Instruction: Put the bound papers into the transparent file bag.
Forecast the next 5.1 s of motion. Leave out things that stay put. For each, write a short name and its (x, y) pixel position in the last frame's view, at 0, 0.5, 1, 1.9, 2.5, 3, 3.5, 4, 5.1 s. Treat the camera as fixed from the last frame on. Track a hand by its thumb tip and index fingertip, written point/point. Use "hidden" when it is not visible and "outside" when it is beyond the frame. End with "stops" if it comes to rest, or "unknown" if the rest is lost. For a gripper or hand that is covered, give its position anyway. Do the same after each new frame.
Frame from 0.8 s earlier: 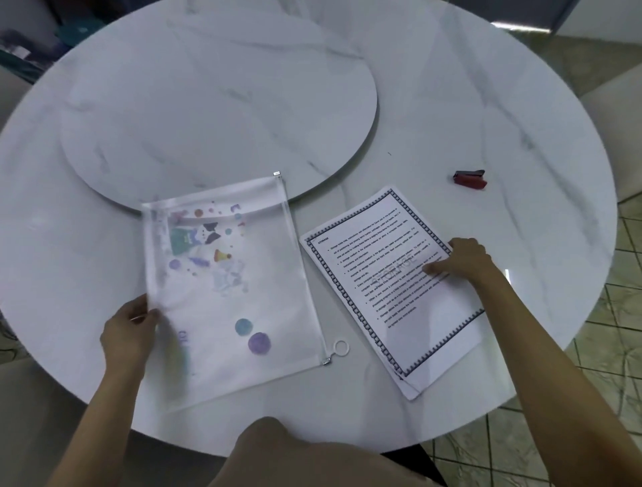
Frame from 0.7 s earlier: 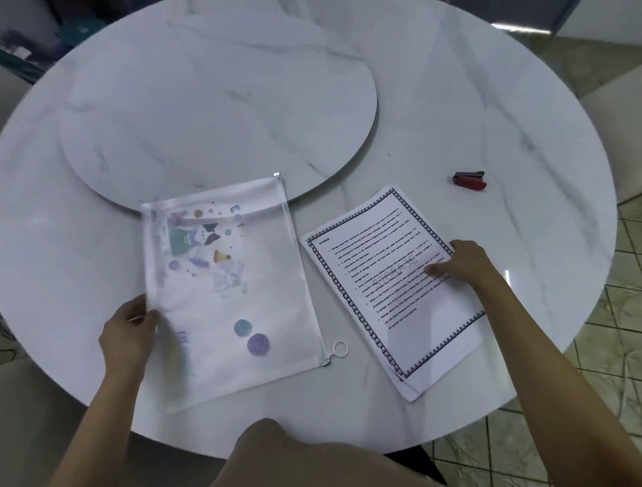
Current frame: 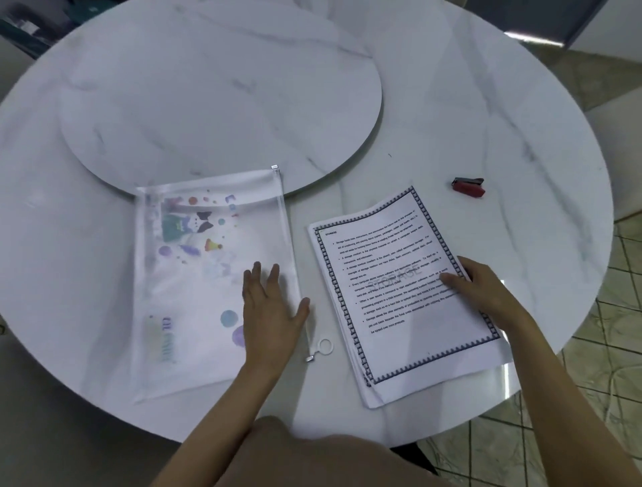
bound printed papers: (403, 291) (432, 249) (409, 214) (396, 229) (440, 199) (424, 230) (388, 246) (381, 249) (349, 256)
transparent zip file bag with cartoon print: (218, 279) (222, 277) (229, 277) (252, 274) (250, 272) (253, 273) (262, 269) (272, 268) (287, 252)
left hand: (304, 297)/(272, 264) (306, 297)/(281, 267) (300, 296)/(286, 270) (324, 296)/(309, 268) (312, 297)/(302, 268) (310, 305)/(300, 273) (325, 299)/(314, 268) (338, 299)/(328, 266) (331, 282)/(319, 256)
right hand: (439, 272)/(433, 267) (477, 248)/(473, 238) (447, 229)/(450, 223) (424, 235)/(427, 231) (467, 228)/(478, 218) (457, 246)/(462, 239) (416, 253)/(420, 247) (414, 254)/(412, 239) (388, 248)/(380, 243)

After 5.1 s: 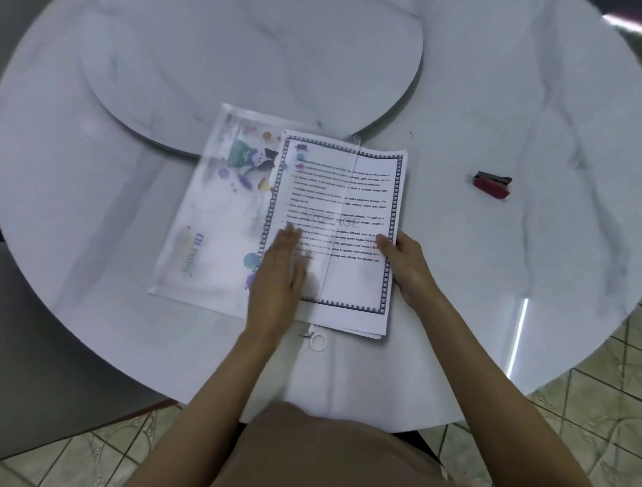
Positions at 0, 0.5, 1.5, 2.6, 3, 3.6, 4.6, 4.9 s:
bound printed papers: (334, 234) (299, 231) (240, 235) (246, 251) (267, 275) (289, 271) (315, 271) (321, 270)
transparent zip file bag with cartoon print: (263, 216) (262, 222) (242, 238) (247, 250) (273, 274) (291, 271) (314, 274) (320, 274)
small red stapler: (492, 185) (492, 185) (492, 185) (492, 185) (492, 185) (492, 185) (491, 194) (460, 190)
left hand: (302, 257)/(298, 227) (179, 211)/(184, 202) (297, 348)/(304, 325) (323, 344)/(322, 342) (344, 378)/(348, 366) (359, 373)/(354, 371) (247, 300)/(231, 265) (256, 305)/(240, 271)
right hand: (378, 234)/(372, 228) (359, 235)/(351, 231) (341, 299)/(333, 296) (331, 285)/(330, 299) (352, 212)/(355, 224) (371, 181)/(369, 183) (486, 207)/(508, 196) (445, 199)/(467, 194)

